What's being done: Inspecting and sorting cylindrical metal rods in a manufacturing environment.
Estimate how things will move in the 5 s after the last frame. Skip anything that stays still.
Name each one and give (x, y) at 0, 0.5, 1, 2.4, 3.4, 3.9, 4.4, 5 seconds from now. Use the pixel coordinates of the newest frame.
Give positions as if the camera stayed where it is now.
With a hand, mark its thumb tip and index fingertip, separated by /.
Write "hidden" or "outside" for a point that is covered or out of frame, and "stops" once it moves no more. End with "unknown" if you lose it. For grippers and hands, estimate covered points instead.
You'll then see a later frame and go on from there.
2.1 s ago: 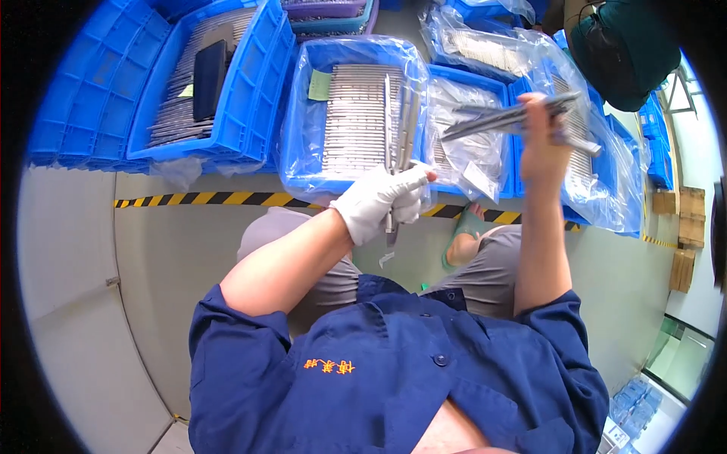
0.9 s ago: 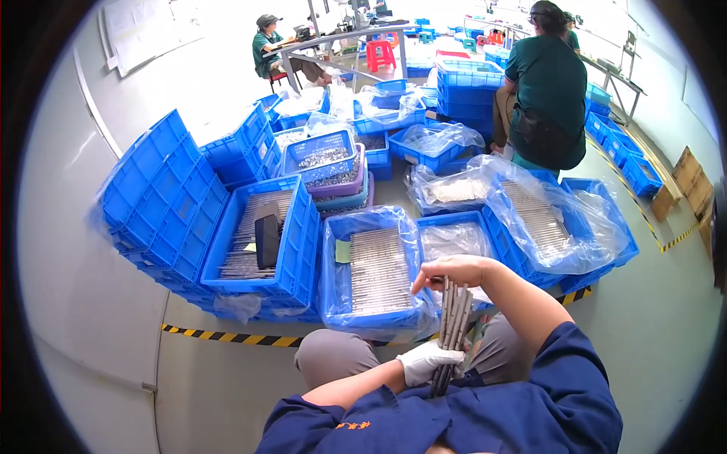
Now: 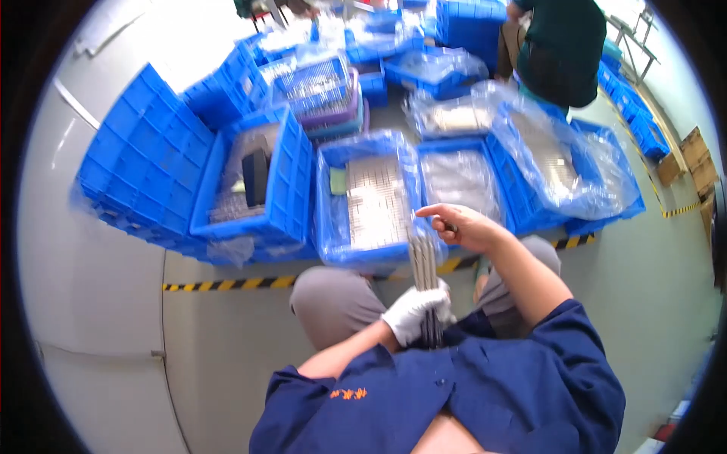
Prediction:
bundle of metal rods: (427, 286) (434, 268) (419, 209) (379, 200) (386, 206) (384, 205) (390, 209) (401, 217)
small metal ring gauge: (451, 227) hidden hidden (439, 153) (451, 168) (460, 159) (448, 171) (448, 171)
left hand: (446, 294)/(446, 294) (430, 288)/(453, 288) (431, 243)/(441, 240) (390, 224)/(391, 230) (386, 234)/(386, 233) (388, 229)/(388, 233) (393, 234)/(392, 242) (400, 243)/(398, 243)
right hand: (428, 215)/(415, 220) (430, 221)/(428, 229) (429, 142)/(413, 157) (441, 155)/(431, 143) (454, 180)/(441, 162) (453, 172)/(444, 157) (449, 177)/(440, 166) (451, 179)/(441, 163)

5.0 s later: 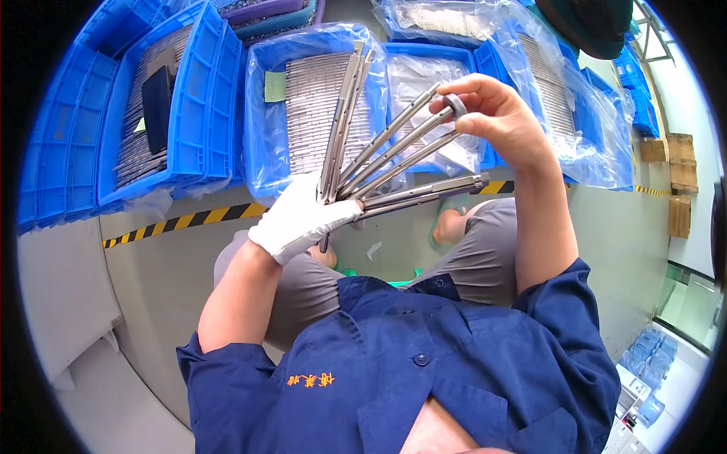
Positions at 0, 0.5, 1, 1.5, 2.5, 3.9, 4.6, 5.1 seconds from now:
bundle of metal rods: (363, 165) (369, 172) (370, 170) (365, 163) (385, 185) (414, 228) (420, 230) (346, 172)
small metal ring gauge: (456, 107) (472, 93) (436, 111) (441, 112) (449, 120) (438, 111) (461, 102) hidden
left hand: (362, 210)/(357, 202) (359, 212)/(355, 200) (361, 209)/(358, 195) (352, 198)/(352, 198) (368, 215)/(366, 216) (394, 261)/(396, 243) (385, 263)/(392, 236) (341, 185)/(347, 186)
right hand: (458, 122)/(443, 90) (461, 106)/(449, 84) (435, 123)/(423, 105) (445, 120)/(437, 109) (448, 130)/(437, 110) (450, 120)/(421, 101) (464, 117)/(446, 95) (368, 156)/(354, 139)

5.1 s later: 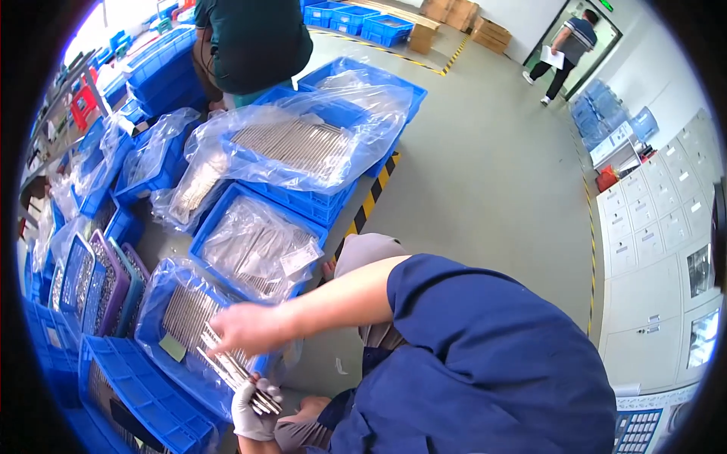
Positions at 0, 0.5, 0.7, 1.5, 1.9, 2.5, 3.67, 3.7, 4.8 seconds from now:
bundle of metal rods: (241, 372) (211, 325) (217, 311) (202, 368) (205, 369) (211, 370) (217, 366) (218, 368) (239, 364)
small metal ring gauge: hidden hidden hidden hidden hidden (201, 282) (221, 294) (222, 288) (215, 298)
left hand: (246, 381)/(252, 377) (195, 370)/(210, 358) (200, 357)/(215, 330) (234, 383)/(241, 380) (239, 387)/(243, 382) (242, 384)/(249, 380) (239, 387)/(242, 379) (240, 388)/(243, 380) (259, 392)/(262, 380)
right hand: (239, 351)/(222, 352) (203, 334)/(209, 328) (200, 348)/(201, 343) (238, 341)/(227, 339) (246, 310)/(232, 315) (208, 288)/(188, 276) (228, 296)/(209, 289) (223, 288)/(205, 281) (225, 306)/(203, 299)

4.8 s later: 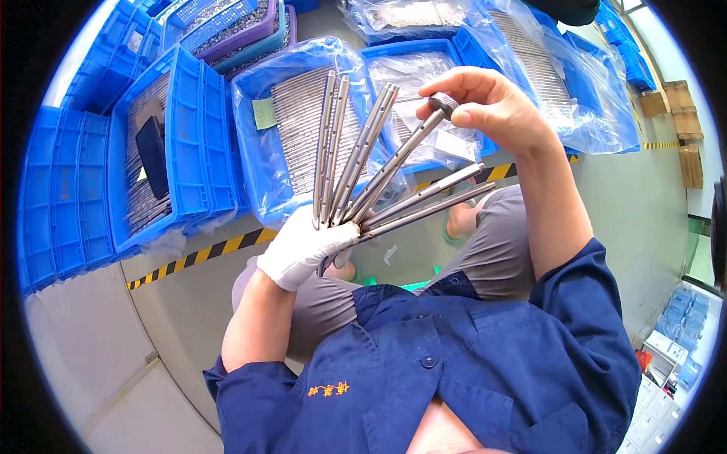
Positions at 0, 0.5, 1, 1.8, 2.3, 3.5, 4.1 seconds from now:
bundle of metal rods: (363, 182) (358, 181) (374, 185) (374, 190) (376, 193) (386, 192) (406, 215)
small metal ring gauge: (443, 106) (435, 111) (440, 78) (437, 107) (427, 116) (449, 101) (428, 120)
left hand: (359, 227)/(365, 217) (356, 218)/(359, 217) (367, 225)/(368, 222) (362, 224)/(360, 231) (364, 227)/(362, 235) (374, 242)/(376, 225) (387, 264)/(389, 246)
right hand: (451, 123)/(421, 93) (438, 131)/(419, 104) (452, 82)/(425, 62) (441, 116)/(415, 99) (427, 129)/(410, 108) (444, 105)/(427, 87) (434, 136)/(411, 115)

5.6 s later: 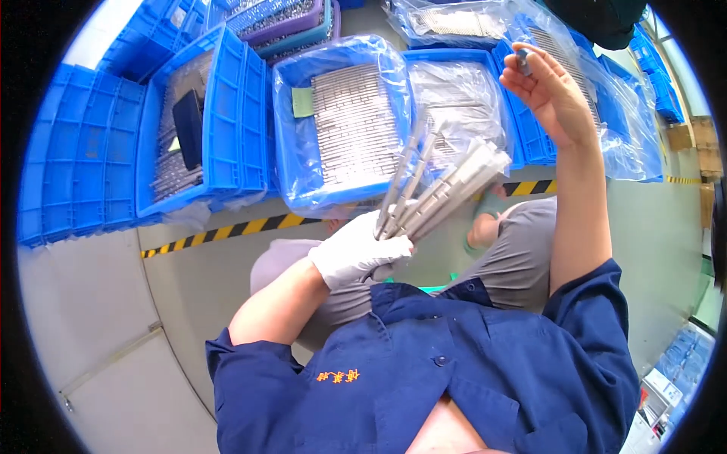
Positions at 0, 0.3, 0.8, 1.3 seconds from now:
bundle of metal rods: (426, 199) (317, 101) (349, 79) (345, 79)
small metal ring gauge: (523, 61) (550, 89) (564, 108) (546, 106)
left hand: (413, 247)/(416, 223) (302, 125)/(304, 106) (330, 83)/(335, 74) (353, 96)/(350, 80)
right hand: (531, 58)/(508, 46) (561, 93)/(542, 71) (570, 109)/(559, 97) (551, 106)/(544, 96)

